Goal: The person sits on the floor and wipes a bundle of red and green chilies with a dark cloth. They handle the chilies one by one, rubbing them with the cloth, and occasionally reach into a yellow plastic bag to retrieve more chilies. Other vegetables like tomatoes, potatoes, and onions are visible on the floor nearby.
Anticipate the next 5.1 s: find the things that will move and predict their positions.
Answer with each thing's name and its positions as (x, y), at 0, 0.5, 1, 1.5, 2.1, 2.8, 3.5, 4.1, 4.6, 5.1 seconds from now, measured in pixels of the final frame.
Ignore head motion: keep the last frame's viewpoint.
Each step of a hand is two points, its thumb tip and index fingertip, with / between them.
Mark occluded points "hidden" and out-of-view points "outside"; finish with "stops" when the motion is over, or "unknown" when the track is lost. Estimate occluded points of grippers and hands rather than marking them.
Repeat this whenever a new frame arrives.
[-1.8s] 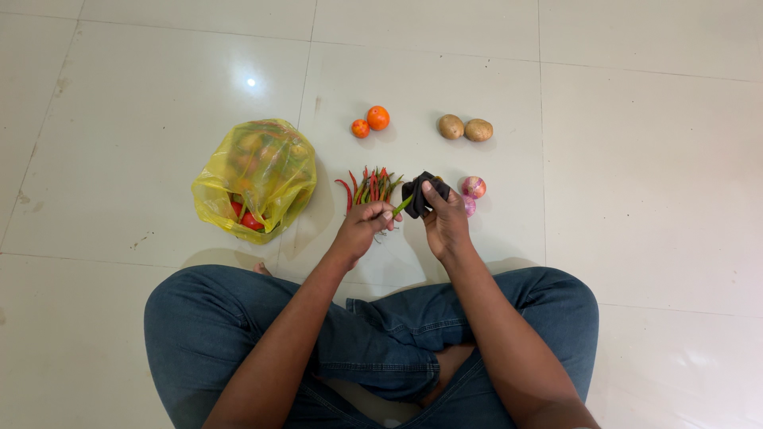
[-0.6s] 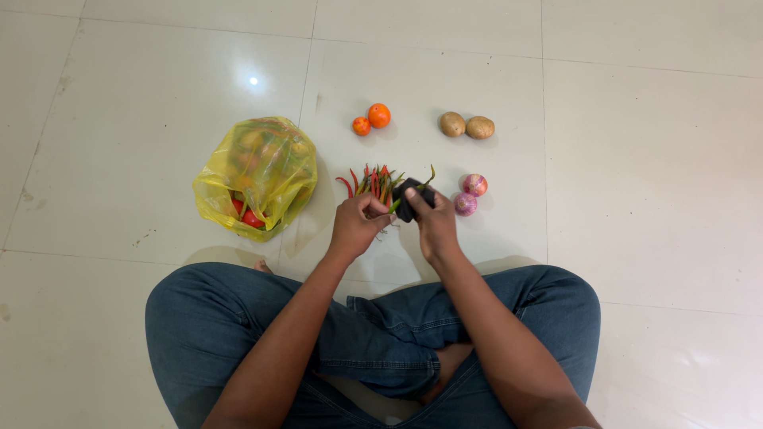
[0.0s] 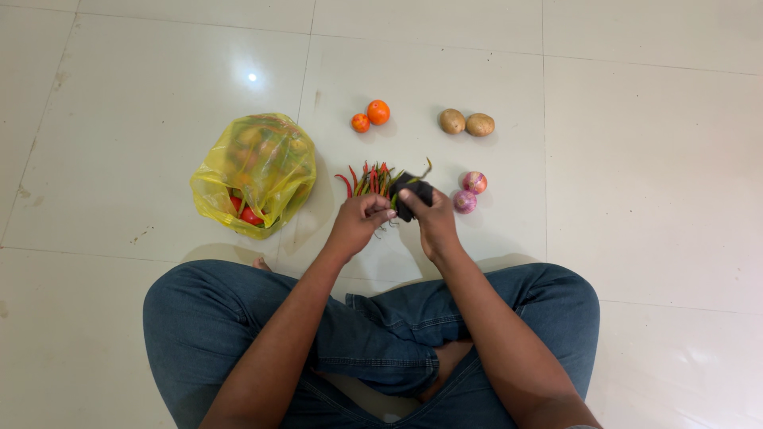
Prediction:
black cloth: (411, 195) (409, 198) (398, 203) (416, 190) (398, 205) (411, 193) (445, 180) (446, 179) (440, 187) (437, 205)
yellow plastic bag of vegetables: (253, 174) (253, 174) (253, 174) (253, 174) (253, 174) (253, 174) (253, 174) (253, 174) (253, 174) (273, 164)
long green chili: (409, 186) (406, 188) (409, 185) (398, 200) (393, 183) (386, 205) (355, 193) (357, 193) (359, 197) hidden
left hand: (394, 215)/(391, 210) (390, 217)/(380, 216) (384, 210)/(375, 196) (388, 217)/(378, 195) (390, 214)/(382, 214) (381, 215)/(372, 209) (358, 194)/(345, 189) (350, 191)/(348, 182) (347, 200)/(338, 194) (253, 169)/(250, 160)
right hand: (403, 192)/(403, 190) (400, 194)/(400, 191) (390, 200)/(390, 198) (421, 181)/(415, 180) (391, 202)/(390, 200) (412, 185)/(408, 185) (454, 166)/(448, 164) (456, 165)/(450, 167) (443, 176)/(442, 175) (437, 194)/(436, 195)

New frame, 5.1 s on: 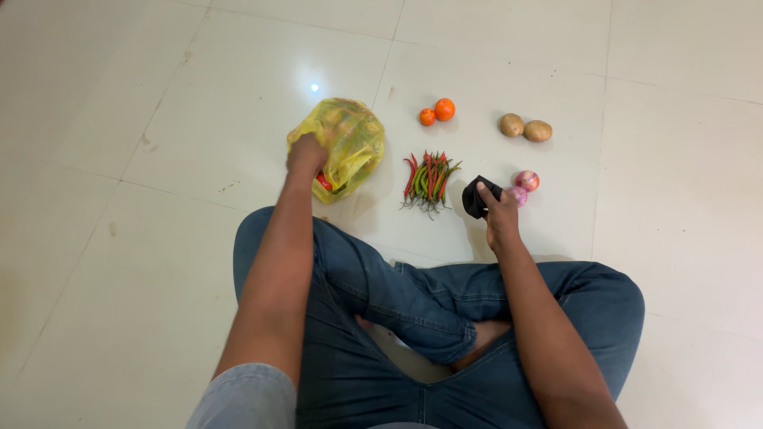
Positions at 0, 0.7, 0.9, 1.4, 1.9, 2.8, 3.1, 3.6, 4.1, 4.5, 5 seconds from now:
black cloth: (479, 197) (479, 203) (486, 201) (486, 216) (482, 215) (465, 213) (463, 213) (463, 214) (467, 215) (473, 217) (482, 224)
yellow plastic bag of vegetables: (340, 147) (337, 148) (337, 148) (334, 150) (334, 151) (325, 151) (323, 154) (322, 156) (323, 161) (328, 160) (340, 171)
left hand: (321, 151)/(319, 145) (322, 142)/(332, 138) (325, 155)/(329, 150) (320, 136)/(319, 133) (332, 131)/(330, 127) (345, 140)/(334, 132) (354, 146)/(343, 133) (361, 148)/(348, 133) (359, 146)/(349, 140) (344, 144)/(337, 139) (309, 190)/(310, 185)
right hand: (481, 185)/(479, 188) (488, 190)/(485, 192) (507, 188)/(497, 187) (508, 200)/(497, 198) (505, 200)/(493, 199) (485, 196)/(469, 198) (484, 197)/(466, 199) (485, 198)/(465, 200) (488, 199)/(469, 201) (495, 202)/(479, 201) (503, 209)/(489, 206)

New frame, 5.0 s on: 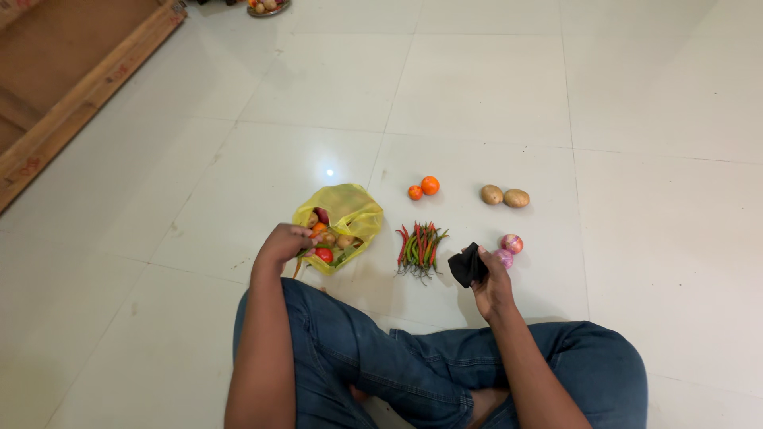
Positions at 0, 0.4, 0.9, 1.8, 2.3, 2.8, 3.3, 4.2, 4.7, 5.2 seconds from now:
black cloth: (467, 266) (464, 270) (462, 266) (467, 254) (447, 258) (440, 251) (442, 254) (450, 245) (428, 249) (443, 250)
yellow plastic bag of vegetables: (340, 225) (339, 227) (321, 210) stops
handful of red and green chilies: (304, 253) (322, 245) (292, 255) (401, 223) (406, 226) (407, 226) (405, 228) (396, 230) (409, 251) (408, 247)
left hand: (313, 243)/(314, 239) (319, 245)/(306, 238) (294, 248)/(290, 251) (393, 224)/(398, 215) (396, 226)/(398, 222) (402, 227)/(406, 220) (397, 228)/(401, 219) (382, 221)/(385, 213) (407, 249)/(413, 242) (409, 240)/(407, 233)
right hand: (484, 250)/(473, 249) (477, 253)/(465, 254) (474, 253)/(462, 252) (452, 229)/(446, 230) (433, 237)/(437, 227) (428, 230)/(431, 222) (430, 233)/(428, 229) (435, 239)/(433, 236) (413, 246)/(414, 238) (426, 245)/(426, 241)

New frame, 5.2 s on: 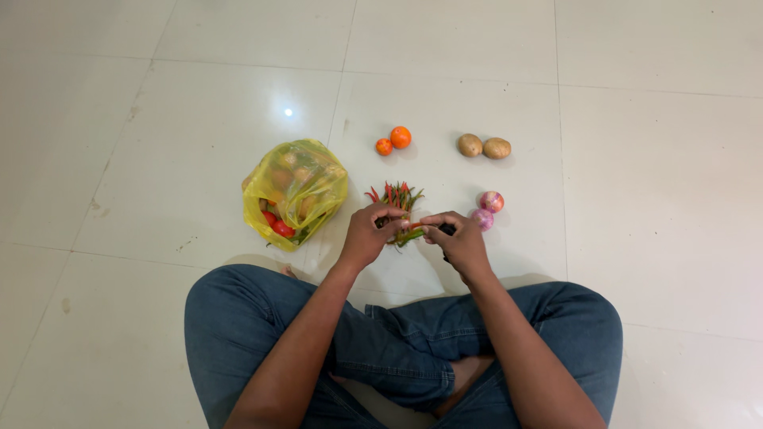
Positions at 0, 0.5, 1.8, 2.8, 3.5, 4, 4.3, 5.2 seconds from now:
handful of red and green chilies: (405, 232) (404, 225) (397, 223) (379, 203) (394, 217) (386, 215) stops
green chili with orange tip: hidden hidden hidden hidden (411, 216) (425, 219) (416, 223) (428, 204)
left hand: (406, 224)/(403, 215) (391, 212)/(399, 203) (406, 238)/(407, 199) (382, 203)/(390, 192) (406, 224)/(416, 212) (398, 219)/(409, 217) (393, 216)/(398, 216) (408, 223)/(414, 224)
right hand: (426, 229)/(425, 222) (425, 225)/(424, 219) (417, 243)/(413, 231) (403, 251)/(377, 232) (412, 221)/(419, 219) (426, 217)/(435, 218) (417, 222)/(426, 220) (436, 205)/(438, 206)

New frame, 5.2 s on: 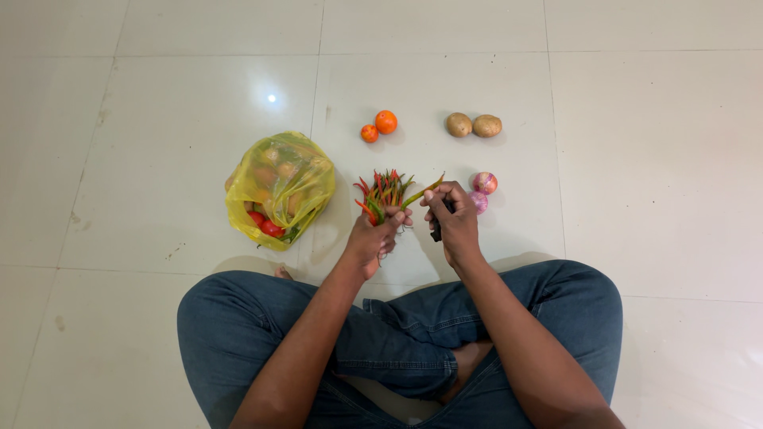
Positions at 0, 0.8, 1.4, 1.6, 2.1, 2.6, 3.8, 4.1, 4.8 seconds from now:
black cloth: (440, 220) (419, 214) (412, 209) (412, 210) (410, 210) (427, 203) (417, 210) (417, 211) (425, 206)
green chili with orange tip: (421, 193) (394, 178) (416, 188) (417, 190) (411, 188) (425, 202) (426, 196) (427, 200) (413, 210)
left hand: (400, 215)/(407, 215) (388, 210)/(384, 203) (400, 218)/(399, 210) (399, 216)/(399, 211) (396, 214)/(398, 213) (404, 219)/(404, 221) (395, 210)/(398, 220) stops
right hand: (429, 194)/(431, 194) (434, 193)/(422, 183) (429, 199)/(410, 186) (430, 211)/(406, 183) (414, 211)/(406, 186) (435, 192)/(432, 181) (412, 208)/(411, 194) (414, 206)/(414, 193) (426, 198)/(427, 188)

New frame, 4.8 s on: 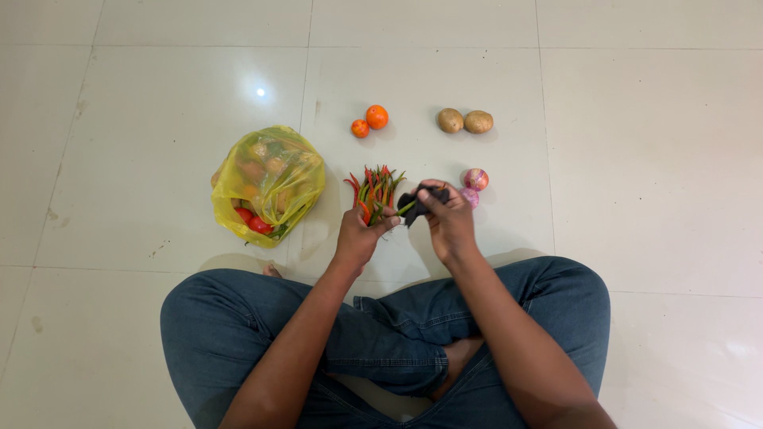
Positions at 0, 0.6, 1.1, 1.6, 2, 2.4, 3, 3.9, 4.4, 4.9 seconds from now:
black cloth: (421, 203) (425, 203) (462, 187) (443, 197) (429, 197) (415, 199) (419, 204) (396, 204) (408, 211) (410, 210)
handful of red and green chilies: (370, 211) (372, 215) (338, 199) (363, 201) (375, 197) (371, 194) (366, 195) (362, 198) (373, 206) (376, 206)
green chili with orange tip: (409, 206) (410, 208) (364, 199) hidden hidden hidden hidden hidden hidden hidden
curved green chili: hidden hidden hidden hidden hidden (382, 190) (411, 198) (403, 178) (420, 185) (422, 190)
left hand: (397, 221)/(392, 215) (397, 222)/(387, 217) (365, 201)/(359, 199) (379, 210)/(366, 204) (386, 203)/(388, 196) (383, 200)/(385, 194) (378, 194)/(385, 200) (388, 209)/(382, 203) (395, 215)/(392, 210) (396, 212)/(394, 213)
right hand: (422, 194)/(423, 184) (430, 190)/(431, 180) (467, 174)/(471, 167) (454, 181)/(453, 173) (441, 182)/(433, 170) (426, 188)/(421, 171) (415, 197)/(416, 186) (423, 205)/(399, 188) (409, 201)/(406, 189) (410, 203)/(411, 185)

